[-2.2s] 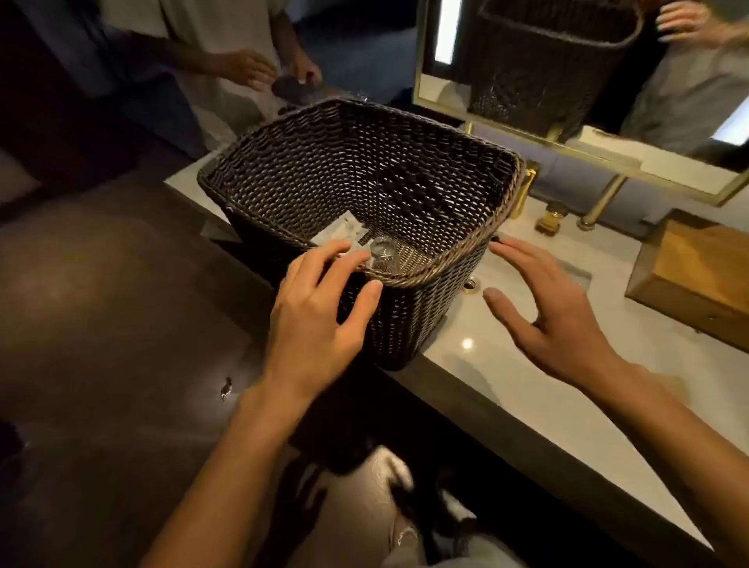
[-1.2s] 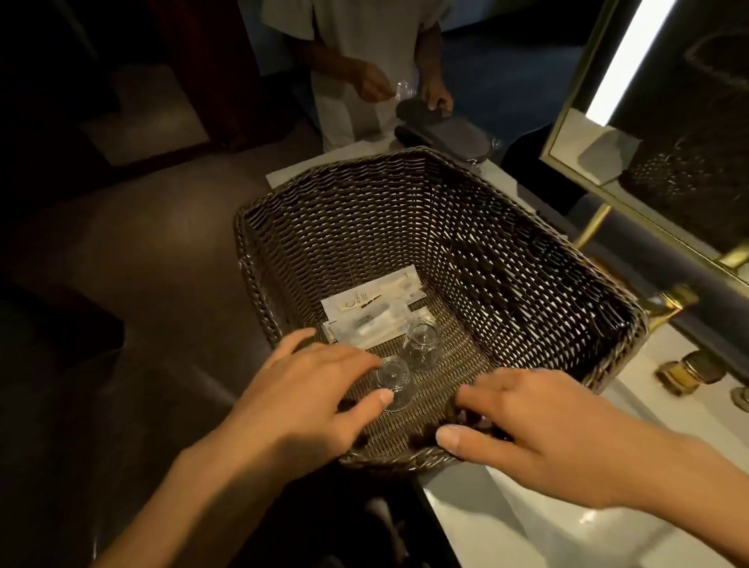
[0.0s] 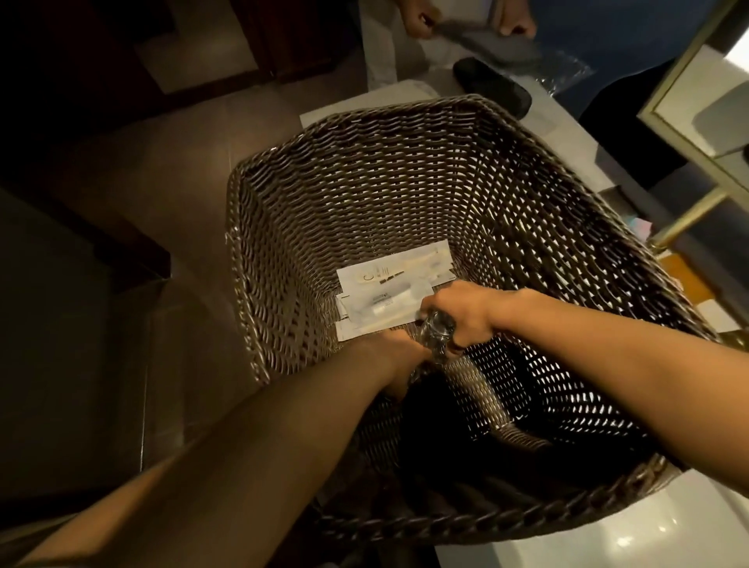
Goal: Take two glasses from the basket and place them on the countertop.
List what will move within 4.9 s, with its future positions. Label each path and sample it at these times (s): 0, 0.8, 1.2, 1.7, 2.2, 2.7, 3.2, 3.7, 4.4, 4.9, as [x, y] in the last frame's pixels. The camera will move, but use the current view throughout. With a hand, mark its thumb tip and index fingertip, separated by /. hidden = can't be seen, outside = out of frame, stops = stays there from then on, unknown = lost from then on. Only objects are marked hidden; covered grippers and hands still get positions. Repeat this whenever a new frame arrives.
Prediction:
clear drinking glass: [395, 373] [383, 349] [362, 344] outside hidden hidden hidden outside outside outside
clear drinking glass: [435, 333] [479, 318] [622, 374] hidden hidden hidden hidden hidden outside outside
left hand: [402, 393]/[431, 359] [361, 360]/[420, 336] [335, 399]/[400, 338] unknown
right hand: [451, 349]/[422, 314] [476, 347]/[460, 285] [576, 420]/[622, 277] unknown

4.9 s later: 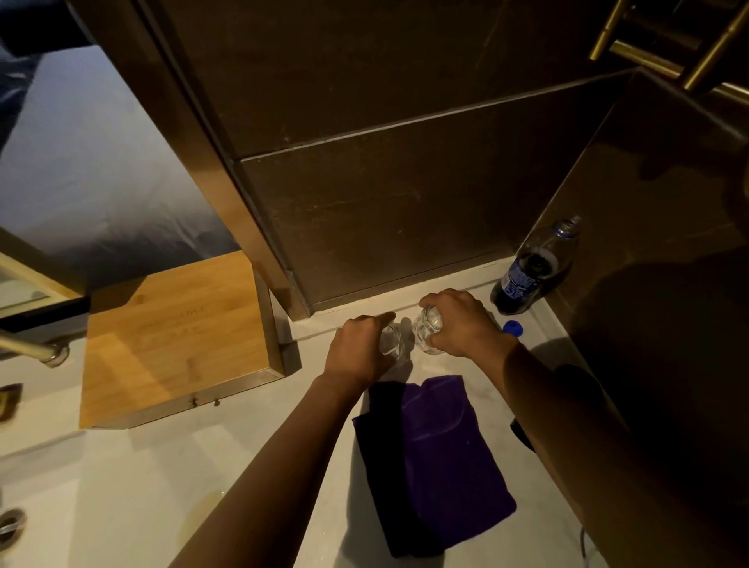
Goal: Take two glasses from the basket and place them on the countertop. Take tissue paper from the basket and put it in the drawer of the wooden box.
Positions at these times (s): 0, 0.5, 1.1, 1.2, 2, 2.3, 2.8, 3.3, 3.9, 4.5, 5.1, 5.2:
left hand: [396, 356]/[392, 307] [391, 353]/[391, 305] [334, 369]/[332, 321] [302, 387]/[300, 342] outside unknown
right hand: [429, 338]/[424, 299] [428, 339]/[424, 302] [420, 339]/[421, 288] [406, 344]/[406, 298] outside unknown

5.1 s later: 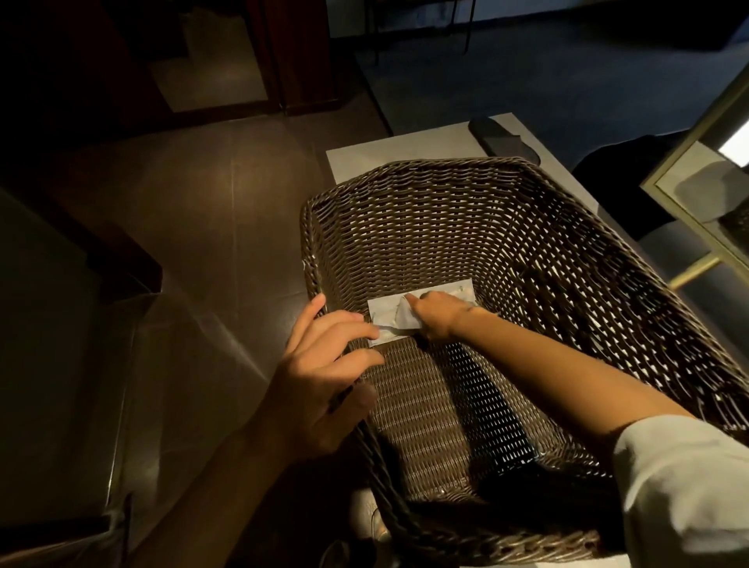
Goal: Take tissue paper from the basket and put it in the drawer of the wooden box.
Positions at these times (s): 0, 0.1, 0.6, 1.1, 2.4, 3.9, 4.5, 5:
white tissue packets: [415, 310] [417, 313] [406, 310] [417, 320] [597, 369] outside outside outside
left hand: [372, 366]/[382, 355] [371, 367]/[380, 359] [372, 362]/[382, 351] [375, 363]/[380, 358] [399, 396]/[397, 380] outside outside outside
right hand: [420, 334]/[404, 293] [421, 340]/[414, 311] [399, 334]/[402, 299] [416, 345]/[407, 310] [573, 408]/[597, 372] outside outside outside

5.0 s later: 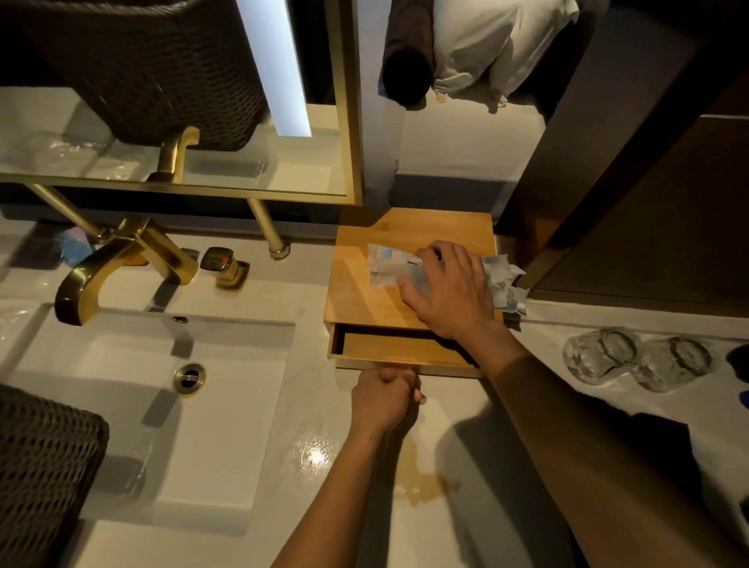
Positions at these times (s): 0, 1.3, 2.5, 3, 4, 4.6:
white tissue packets: [439, 278] [410, 364] [406, 361] [407, 363] [416, 370] [416, 370]
wooden box drawer: [406, 353] [410, 367] [410, 367] [410, 367] [414, 377] [411, 375]
left hand: [407, 381]/[426, 390] [352, 422]/[355, 387] [419, 403]/[389, 339] [422, 405]/[394, 340] [396, 309]/[392, 284] [398, 276]/[395, 239]
right hand: [403, 276]/[421, 255] [350, 365]/[384, 350] [395, 378]/[413, 334] [392, 373]/[410, 337] [428, 397]/[430, 420] [402, 406]/[393, 409]

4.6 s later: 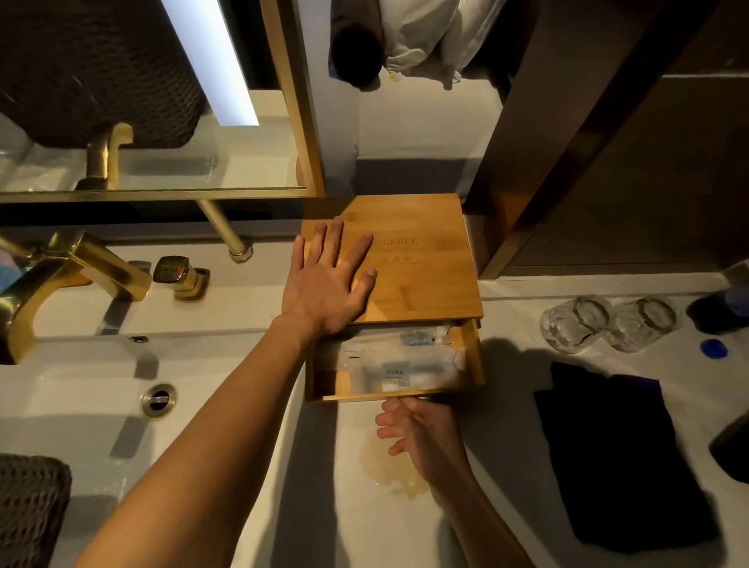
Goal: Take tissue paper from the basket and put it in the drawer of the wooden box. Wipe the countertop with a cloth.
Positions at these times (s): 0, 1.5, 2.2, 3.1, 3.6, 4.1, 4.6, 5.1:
wooden box drawer: [396, 367] [392, 328] stops
purple cloth: [624, 457] [624, 457] [641, 459] [623, 479] [517, 472] [480, 547] [449, 458] [514, 533]
left hand: [372, 267]/[364, 228] [372, 268]/[363, 229] [373, 270]/[361, 234] outside/[252, 541] outside/[252, 532] stops
right hand: [389, 399]/[381, 404] [383, 338]/[382, 349] [544, 408]/[543, 389] [574, 448]/[597, 409] [472, 440]/[493, 397] [434, 531]/[441, 470] [404, 432]/[422, 383] [468, 513]/[469, 453]

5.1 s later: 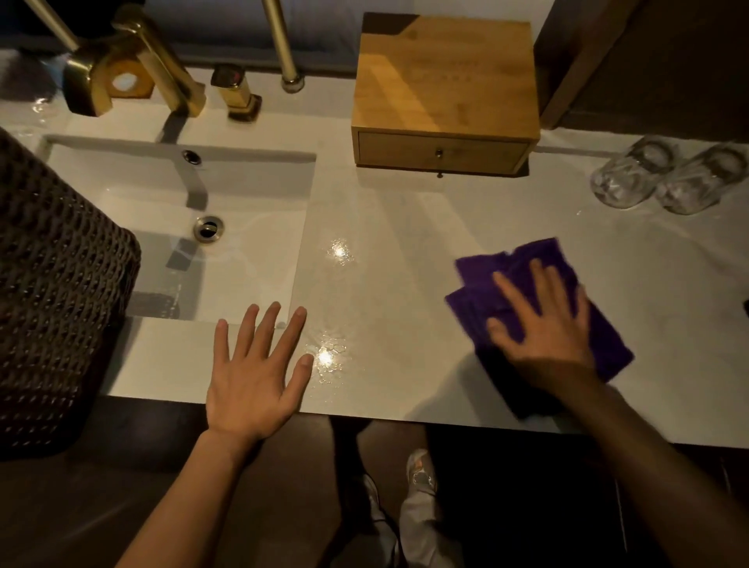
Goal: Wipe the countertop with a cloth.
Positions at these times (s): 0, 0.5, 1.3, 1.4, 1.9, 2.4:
purple cloth: [538, 326] [379, 340] [434, 378] [514, 382] [653, 313] [663, 304]
left hand: [304, 356]/[295, 311] [311, 361]/[283, 306] [312, 378]/[275, 307] [316, 380]/[286, 311] [315, 375]/[292, 314] [319, 369]/[293, 316]
right hand: [493, 322]/[501, 276] [340, 355]/[335, 304] [395, 398]/[389, 345] [468, 384]/[473, 332] [596, 287]/[624, 254] [599, 283]/[629, 250]

